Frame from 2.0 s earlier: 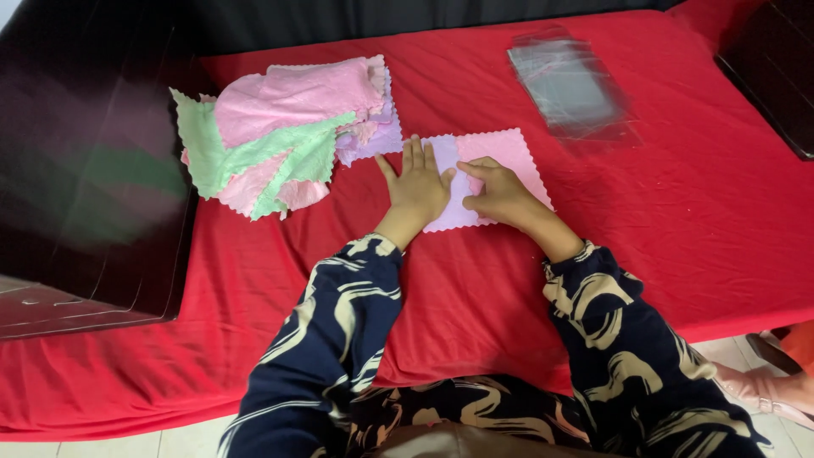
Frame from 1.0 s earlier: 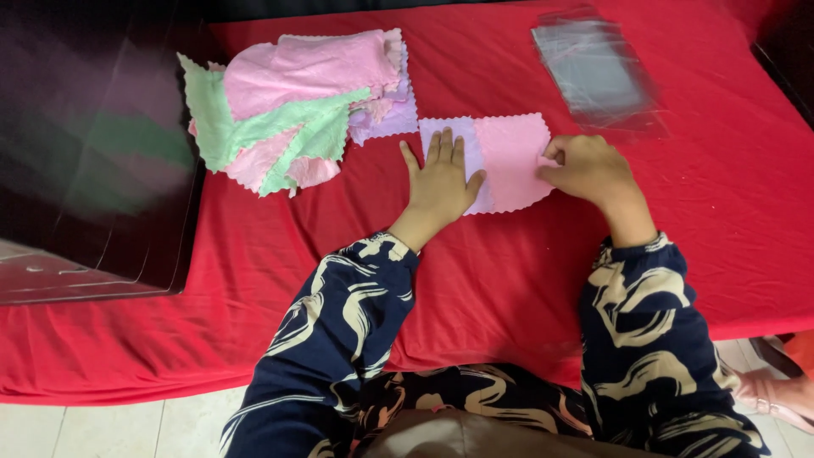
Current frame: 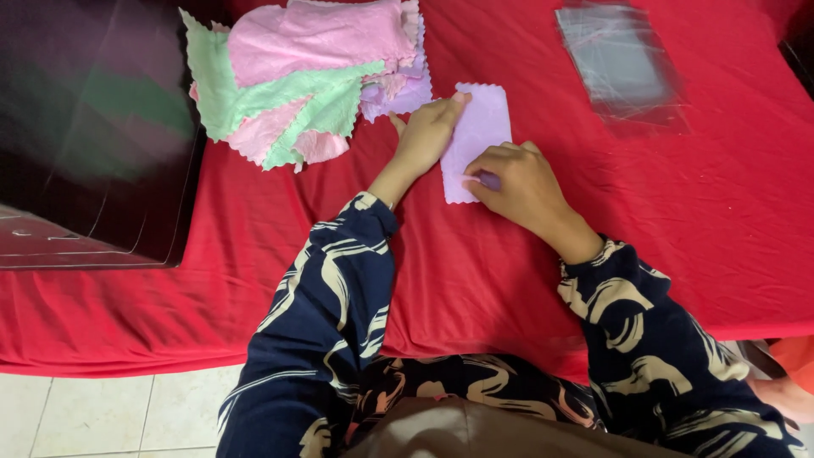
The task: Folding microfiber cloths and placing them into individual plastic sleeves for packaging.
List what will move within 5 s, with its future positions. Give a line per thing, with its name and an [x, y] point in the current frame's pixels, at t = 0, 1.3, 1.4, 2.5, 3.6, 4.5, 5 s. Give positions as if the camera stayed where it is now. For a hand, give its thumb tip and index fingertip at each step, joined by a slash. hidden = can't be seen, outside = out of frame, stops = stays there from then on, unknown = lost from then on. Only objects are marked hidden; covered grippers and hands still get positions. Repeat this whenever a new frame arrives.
left hand: [461, 91]/[472, 104] [467, 133]/[475, 98] [496, 157]/[497, 115] [497, 180]/[463, 124] [440, 144]/[441, 113] [449, 165]/[459, 137] [469, 208]/[476, 161]
right hand: [473, 183]/[470, 176] [499, 137]/[490, 134] [524, 123]/[512, 104] [471, 116]/[474, 90] [450, 130]/[450, 100] [489, 177]/[495, 144] [484, 177]/[473, 149]

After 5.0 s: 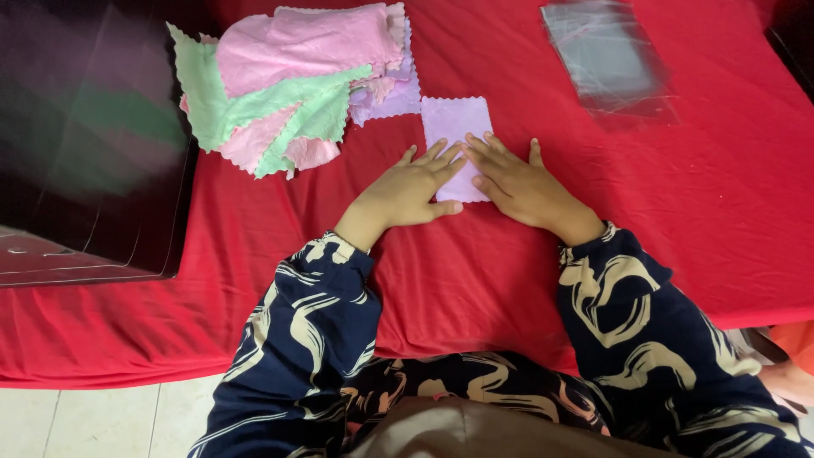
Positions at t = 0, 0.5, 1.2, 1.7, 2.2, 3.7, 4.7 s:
left hand: [461, 209]/[466, 162] [459, 189]/[471, 179] [458, 199]/[469, 161] [436, 174]/[453, 172] [439, 143]/[417, 133] [439, 142]/[434, 111] [437, 139]/[427, 113]
right hand: [473, 178]/[462, 150] [471, 194]/[461, 155] [483, 172]/[466, 160] [477, 194]/[471, 172] [488, 147]/[499, 121] [481, 147]/[479, 115] [471, 150]/[480, 117]

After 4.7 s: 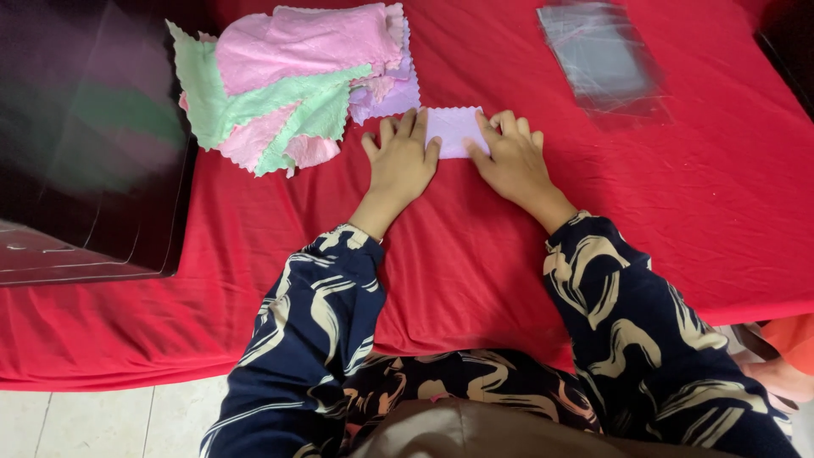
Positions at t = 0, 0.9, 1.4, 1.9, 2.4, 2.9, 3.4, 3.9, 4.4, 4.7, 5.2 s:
lilac and pink microfiber cloth: [454, 132] [466, 125] [489, 134] [491, 135] [491, 135] [491, 135] [491, 135] [491, 135] [482, 134] [491, 126] [490, 123]
clear plastic sleeve: hidden hidden hidden [600, 54] [604, 54] [630, 40] [486, 42] [432, 88] [418, 81] [416, 114] [420, 125]
left hand: [434, 139]/[424, 113] [451, 148]/[446, 135] [482, 177]/[484, 157] [475, 170]/[473, 145] [472, 169]/[467, 146] [472, 167]/[466, 143] [438, 120]/[399, 78] [418, 108]/[393, 77] [406, 126]/[418, 111] [447, 157]/[425, 132] [454, 158]/[447, 152]
right hand: [468, 149]/[477, 116] [487, 134]/[481, 127] [511, 133]/[505, 121] [581, 88]/[598, 66] [588, 93]/[597, 82] [595, 76]/[614, 56] [506, 121]/[506, 74] [492, 126]/[489, 95] [490, 137]/[512, 130] [502, 127]/[520, 112] [507, 113]/[501, 105]

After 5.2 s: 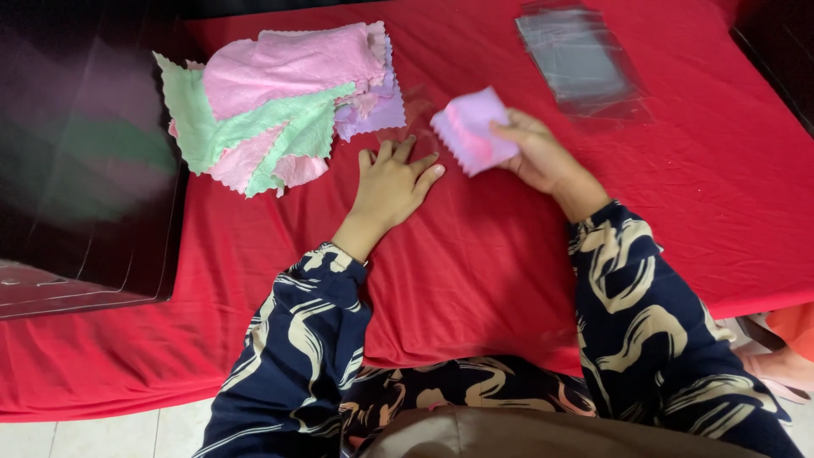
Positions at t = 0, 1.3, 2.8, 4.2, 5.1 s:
lilac and pink microfiber cloth: [474, 131] [458, 182] [454, 153] stops
clear plastic sleeve: [404, 137] [414, 134] [425, 113] [440, 120] [449, 119]
left hand: [440, 168]/[434, 161] [411, 149]/[409, 148] [421, 169]/[413, 166] [427, 177]/[429, 149] [425, 175]/[429, 147]
right hand: [490, 120]/[484, 113] [460, 170]/[454, 147] [457, 161]/[460, 132] [472, 179]/[460, 163] [468, 183]/[440, 155]

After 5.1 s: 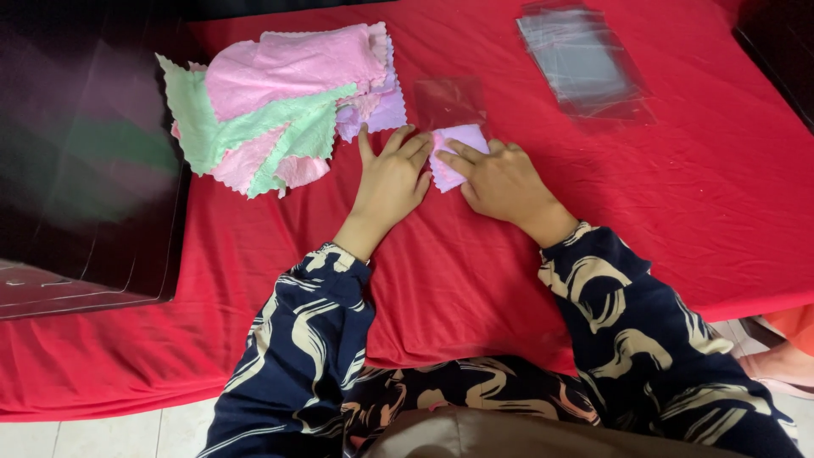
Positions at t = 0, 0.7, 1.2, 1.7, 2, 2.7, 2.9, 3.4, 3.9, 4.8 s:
lilac and pink microfiber cloth: [459, 155] [455, 151] [452, 132] [451, 113] [450, 109] [435, 113] [438, 116] [441, 116] [461, 140] [449, 160]
clear plastic sleeve: [450, 120] [451, 114] [451, 118] [449, 118] [450, 119] [437, 122] [440, 126] [443, 129] [460, 130] [450, 139]
left hand: [426, 175]/[430, 148] [426, 175]/[427, 159] [427, 178]/[426, 163] [427, 178]/[426, 164] [427, 177]/[426, 164] [443, 184]/[442, 148] [440, 184]/[438, 159] [423, 178]/[424, 175] [445, 153]/[431, 118] [396, 137]/[408, 146]
right hand: [470, 183]/[441, 155] [462, 185]/[457, 151] [459, 159]/[470, 148] [454, 142]/[467, 119] [452, 140]/[469, 107] [466, 137]/[462, 132] [471, 152]/[464, 137] [483, 154]/[474, 150] [498, 103]/[496, 90] [497, 119]/[479, 145]

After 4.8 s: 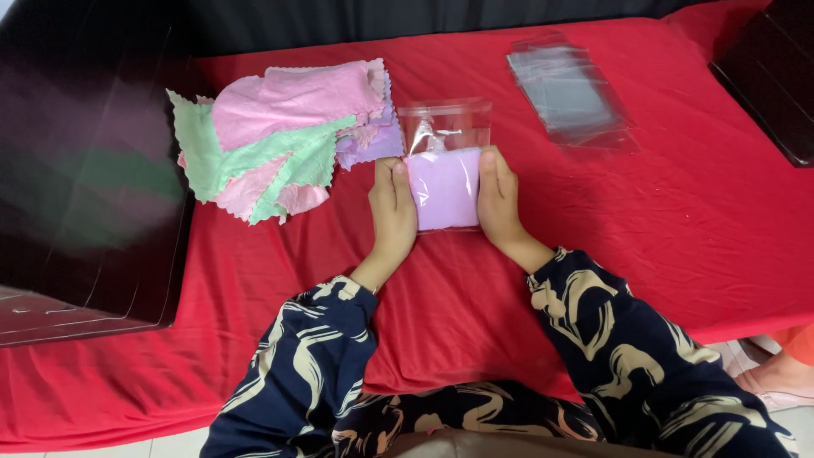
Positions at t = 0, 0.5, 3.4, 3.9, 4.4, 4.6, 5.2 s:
pink microfiber cloth: [295, 103] [295, 103] [295, 103] [304, 101] [333, 53] [414, 29] [462, 178]
right hand: [490, 150]/[473, 174] [493, 150]/[475, 172] [502, 138]/[474, 148] [501, 135]/[474, 148] [509, 126]/[481, 137] [520, 124]/[488, 130] [505, 173]/[511, 134]

